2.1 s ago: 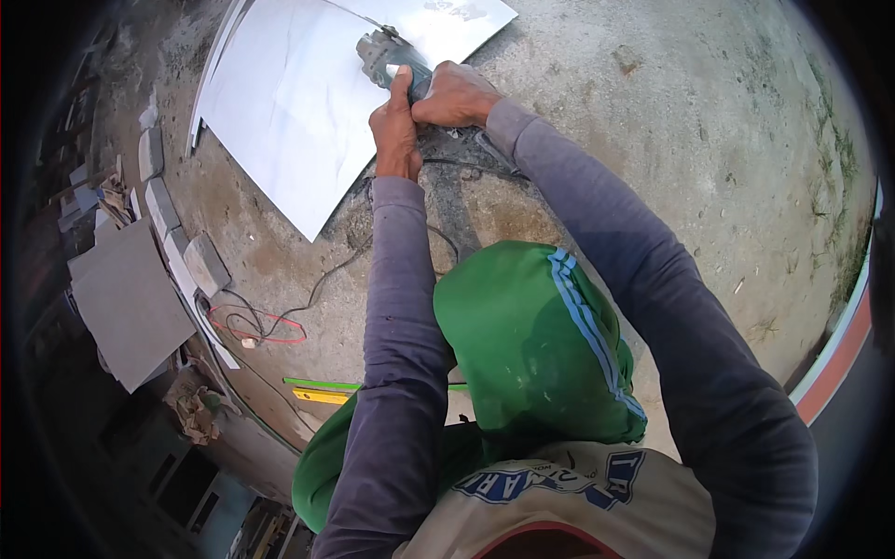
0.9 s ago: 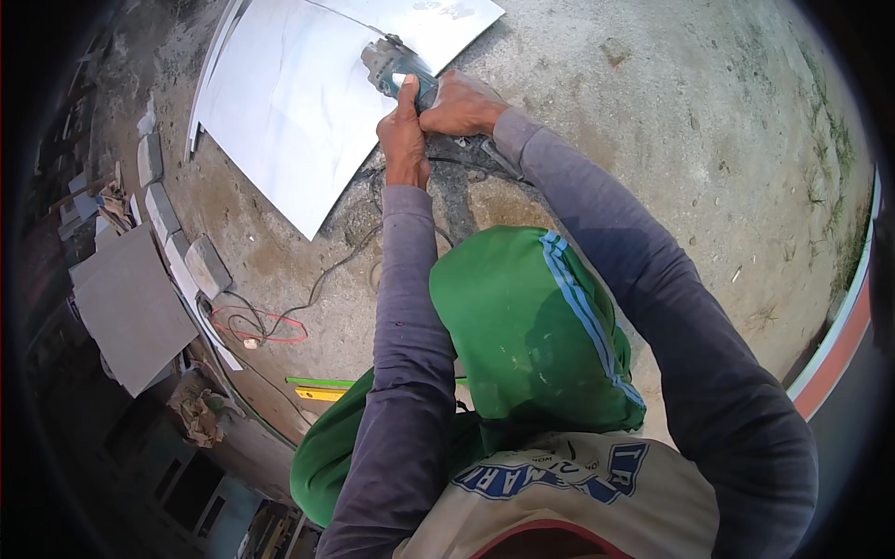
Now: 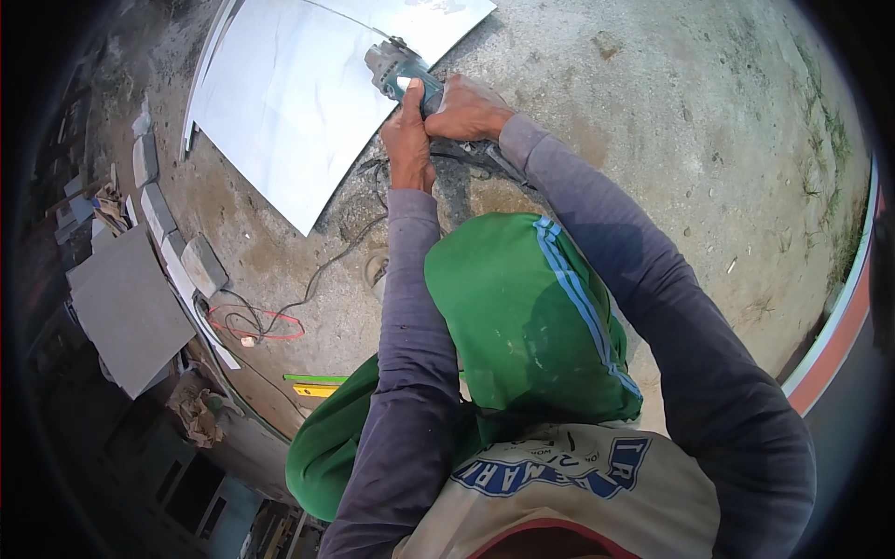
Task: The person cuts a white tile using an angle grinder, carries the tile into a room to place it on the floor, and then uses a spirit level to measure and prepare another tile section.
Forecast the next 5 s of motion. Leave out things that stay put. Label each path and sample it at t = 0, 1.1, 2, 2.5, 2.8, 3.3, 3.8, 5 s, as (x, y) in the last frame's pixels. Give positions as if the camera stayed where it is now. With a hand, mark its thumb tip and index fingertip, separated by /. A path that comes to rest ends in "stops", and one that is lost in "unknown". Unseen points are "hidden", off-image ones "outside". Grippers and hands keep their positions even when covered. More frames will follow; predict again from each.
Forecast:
teal angle grinder: (404, 77) (427, 92) (417, 74) (427, 88) (425, 93) (437, 102) (444, 108) (435, 99)
left hand: (418, 86)/(428, 96) (441, 101)/(456, 110) (425, 73)/(438, 97) (442, 92)/(452, 121) (440, 100)/(455, 118) (453, 112)/(462, 127) (459, 119)/(471, 132) (447, 108)/(464, 124)
right hand: (434, 125)/(463, 107) (457, 140)/(478, 133) (441, 114)/(461, 106) (457, 131)/(476, 128) (458, 139)/(477, 132) (464, 150)/(489, 141) (470, 156)/(497, 146) (461, 150)/(485, 142)

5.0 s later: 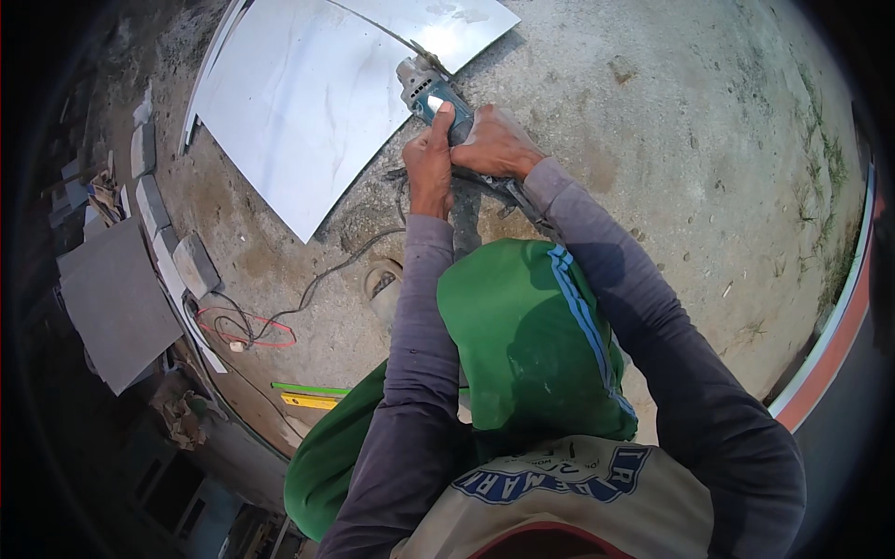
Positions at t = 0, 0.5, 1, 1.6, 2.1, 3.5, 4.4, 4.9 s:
teal angle grinder: (434, 99) (561, 143) (639, 207) (522, 162) (512, 172) (279, 341) (267, 316) (268, 314)
black power cord: (315, 279) (315, 279) (315, 279) (315, 279) (315, 279) (315, 279) (294, 394) (326, 349)
left hand: (446, 109)/(462, 124) (458, 130)/(454, 129) (468, 166)/(462, 145) (487, 156)/(526, 164) (489, 175)/(514, 184) (323, 335)/(334, 317) (323, 389)/(332, 384) (350, 324)/(360, 328)
right hand: (460, 151)/(484, 142) (555, 198)/(570, 187) (620, 247)/(632, 246) (518, 220)/(549, 187) (510, 225)/(537, 198) (316, 340)/(325, 312) (306, 319)/(317, 292) (308, 327)/(315, 309)

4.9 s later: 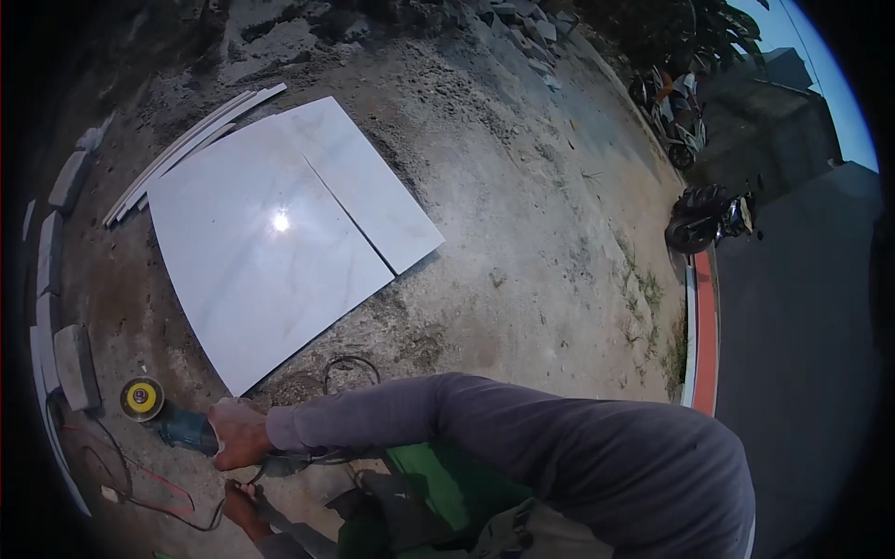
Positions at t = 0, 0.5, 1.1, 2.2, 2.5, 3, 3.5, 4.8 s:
teal angle grinder: (179, 426) (188, 394) (152, 434) (141, 437) stops
large white marbled tile: (259, 245) (259, 245) (259, 245) (259, 245) (258, 258) (248, 250) (228, 212) (422, 409)
left hand: (227, 478)/(239, 484) (246, 484)/(259, 491) (251, 490)/(264, 491) (267, 441)/(280, 450) (220, 389)/(222, 394) (158, 363)/(173, 368) (107, 327)/(111, 331) unknown
right hand: (228, 459)/(233, 440) (221, 438)/(239, 407) (183, 455)/(183, 428) (387, 264)/(395, 267) (377, 296)/(373, 306) (359, 277)/(349, 289) (328, 245)/(304, 258) (785, 200)/(741, 246)

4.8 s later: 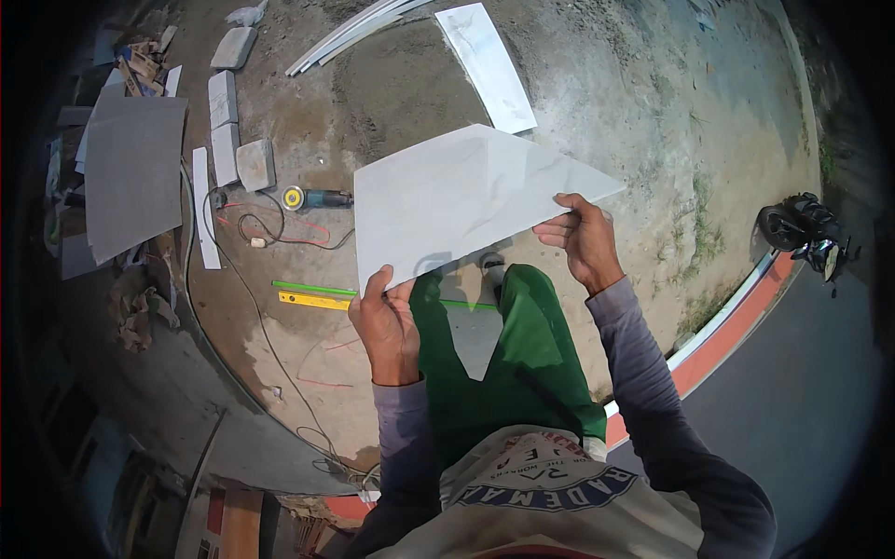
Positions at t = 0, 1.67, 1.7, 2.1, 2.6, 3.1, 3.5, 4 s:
large white marbled tile: (461, 193) (383, 513) (378, 518) (281, 523) (261, 540) (268, 543) (292, 556) (318, 553)
left hand: (388, 269)/(387, 256) (427, 553)/(424, 544) (424, 554)/(420, 546) (323, 529)/(317, 517) (288, 550)/(283, 542) (277, 558)/(277, 552) outside outside
right hand: (568, 197)/(554, 201) (365, 547)/(363, 539) (358, 552)/(355, 544) (264, 550)/(265, 544) (234, 542)/(236, 537) (237, 536)/(240, 531) (262, 542)/(263, 537) (244, 519)/(242, 515)

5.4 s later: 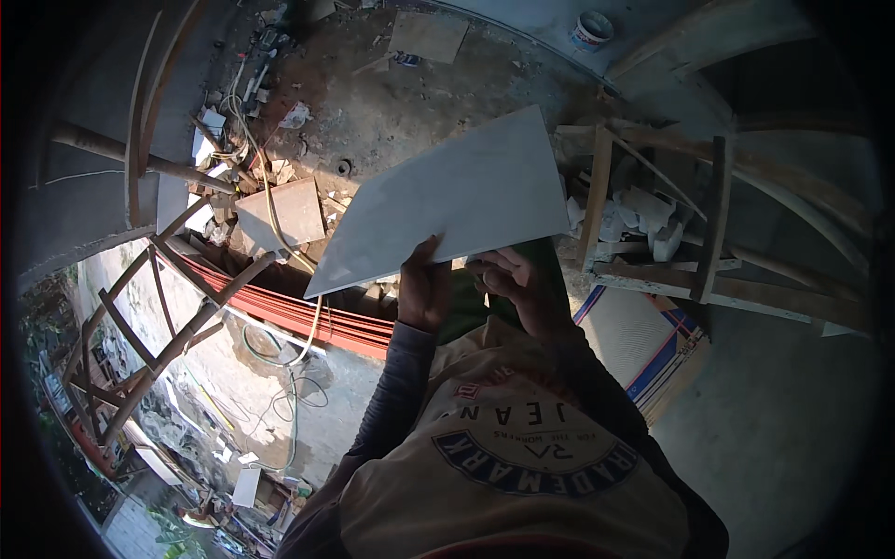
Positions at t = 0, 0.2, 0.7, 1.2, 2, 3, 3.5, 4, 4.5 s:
large white marbled tile: (450, 198) (475, 73) outside outside hidden hidden hidden hidden outside
left hand: (444, 243)/(441, 226) (465, 111)/(473, 104) outside outside outside unknown
right hand: (489, 275)/(479, 251) (504, 102)/(513, 102) outside unknown

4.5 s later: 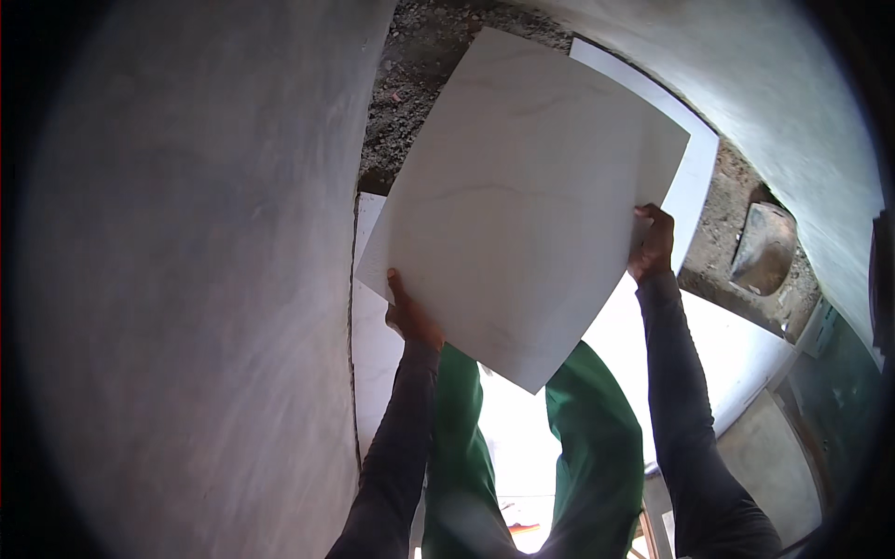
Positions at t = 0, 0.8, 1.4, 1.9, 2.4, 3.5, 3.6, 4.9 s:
large white marbled tile: (520, 203) (475, 119) (471, 104) (483, 111) (459, 128) (472, 124) (476, 121) (470, 113)
left hand: (394, 272)/(416, 270) (391, 206)/(405, 196) (400, 189)/(412, 182) (395, 185)/(404, 180) (424, 202)/(405, 181) (397, 188)/(408, 203) (396, 190)/(407, 205) (402, 189)/(415, 200)
right hand: (641, 208)/(627, 199) (570, 97)/(562, 102) (562, 72)/(555, 76) (559, 85)/(559, 104) (551, 82)/(559, 99) (533, 166)/(541, 178) (530, 173)/(540, 185) (532, 209)/(543, 214)

